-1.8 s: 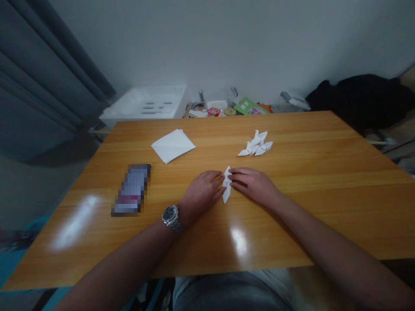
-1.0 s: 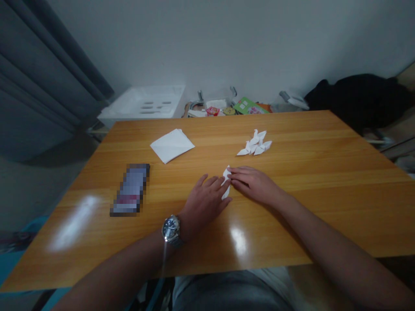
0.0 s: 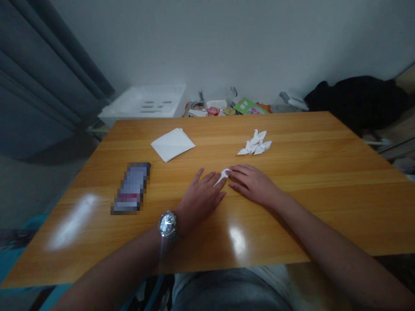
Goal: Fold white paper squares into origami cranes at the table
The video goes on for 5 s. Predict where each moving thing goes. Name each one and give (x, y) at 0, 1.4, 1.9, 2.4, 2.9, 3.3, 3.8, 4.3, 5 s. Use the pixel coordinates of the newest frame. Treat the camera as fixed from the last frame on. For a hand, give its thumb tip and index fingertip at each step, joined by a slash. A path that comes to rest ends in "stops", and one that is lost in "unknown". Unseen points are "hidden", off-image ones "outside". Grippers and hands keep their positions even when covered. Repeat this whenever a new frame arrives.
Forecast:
left hand: (224, 192)/(228, 180) (224, 193)/(228, 180) (224, 189)/(228, 180) (223, 187)/(224, 181) (222, 183)/(222, 181) (224, 183)/(222, 182) (219, 179)/(219, 179) (218, 179)/(218, 177) (221, 184)/(223, 176)
right hand: (231, 184)/(226, 174) (231, 184)/(227, 165) (232, 182)/(227, 165) (232, 184)/(226, 180) (231, 185)/(227, 183) (231, 182)/(229, 182) (235, 176)/(229, 174) (236, 182)/(226, 184) (237, 177)/(231, 175)

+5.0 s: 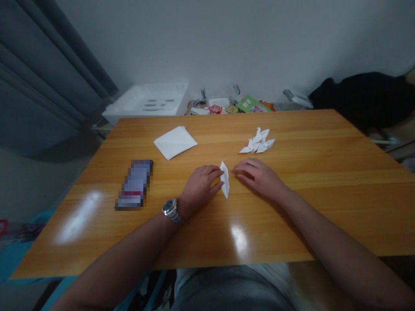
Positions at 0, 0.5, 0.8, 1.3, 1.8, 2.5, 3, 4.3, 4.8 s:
partly folded white paper crane: (225, 179) (226, 181) (226, 181) (228, 180) (226, 180) (226, 180) (226, 173) stops
right hand: (239, 175)/(234, 173) (234, 182)/(225, 181) (233, 182)/(225, 180) (233, 181)/(227, 181) (232, 181)/(227, 179) (230, 183)/(227, 182) (229, 179)/(228, 178) (230, 175)/(229, 171) (230, 178)/(224, 174)

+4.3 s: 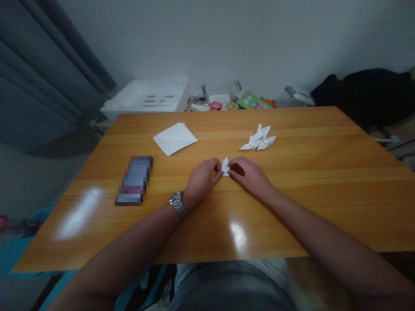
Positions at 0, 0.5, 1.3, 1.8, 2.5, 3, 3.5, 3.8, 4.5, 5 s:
left hand: (222, 172)/(220, 171) (225, 173)/(223, 168) (224, 177)/(226, 172) (226, 184)/(229, 176) (223, 189)/(228, 178) (225, 192)/(229, 178) (224, 189)/(228, 177) (222, 188)/(227, 177) (224, 181)/(225, 177) (223, 180)/(226, 172)
right hand: (230, 172)/(229, 168) (229, 175)/(224, 171) (233, 172)/(230, 171) (235, 169)/(232, 169) (235, 170)/(231, 169) (229, 187)/(223, 167) (229, 186)/(223, 166) (231, 184)/(227, 163) stops

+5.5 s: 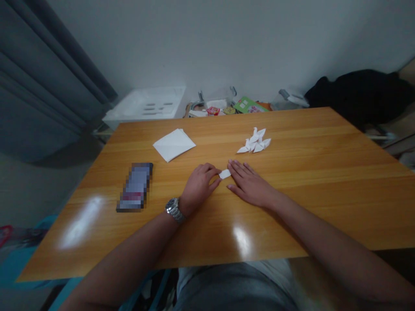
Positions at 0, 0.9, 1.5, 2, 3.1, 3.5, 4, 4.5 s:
partly folded white paper crane: (225, 174) (223, 177) (223, 178) (224, 177) (225, 179) (225, 179) (225, 182) (225, 183)
right hand: (228, 186)/(226, 167) (229, 181)/(226, 181) (229, 181)/(225, 182) (229, 181)/(226, 182) (229, 180)/(227, 178) (229, 179)/(228, 180) stops

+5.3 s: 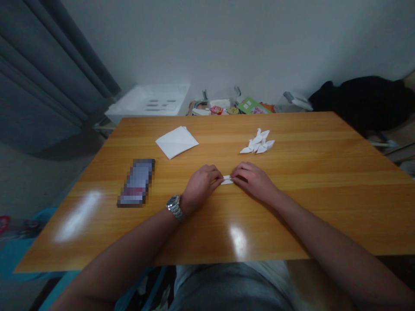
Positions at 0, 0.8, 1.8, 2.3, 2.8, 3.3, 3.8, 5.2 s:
left hand: (224, 180)/(222, 182) (222, 179)/(220, 181) (222, 179)/(220, 180) (222, 179)/(220, 180) (223, 179)/(221, 180) (224, 180)/(223, 181) (228, 183)/(229, 176) (223, 177)/(224, 178)
right hand: (232, 179)/(232, 180) (249, 162)/(243, 161) (248, 165)/(242, 158) (247, 176)/(236, 157) (242, 172)/(238, 165) (234, 180)/(230, 178) (236, 177)/(235, 179) (233, 177)/(230, 178)

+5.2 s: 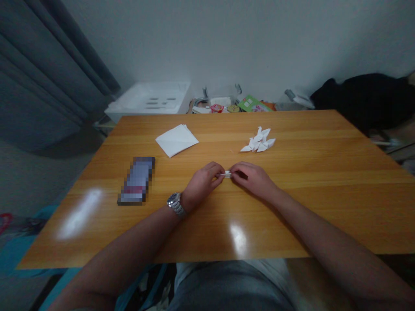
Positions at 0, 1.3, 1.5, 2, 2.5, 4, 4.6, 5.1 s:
left hand: (223, 176)/(224, 176) (229, 190)/(231, 177) (231, 190)/(232, 176) (231, 191)/(231, 177) (231, 192)/(232, 177) (231, 184)/(232, 173) (227, 178)/(224, 171) (227, 179)/(224, 171)
right hand: (233, 175)/(230, 176) (239, 176)/(234, 175) (236, 180)/(229, 171) (234, 187)/(227, 169) (234, 186)/(227, 167) (235, 176)/(230, 169) (231, 177)/(228, 170) (232, 178)/(230, 171)

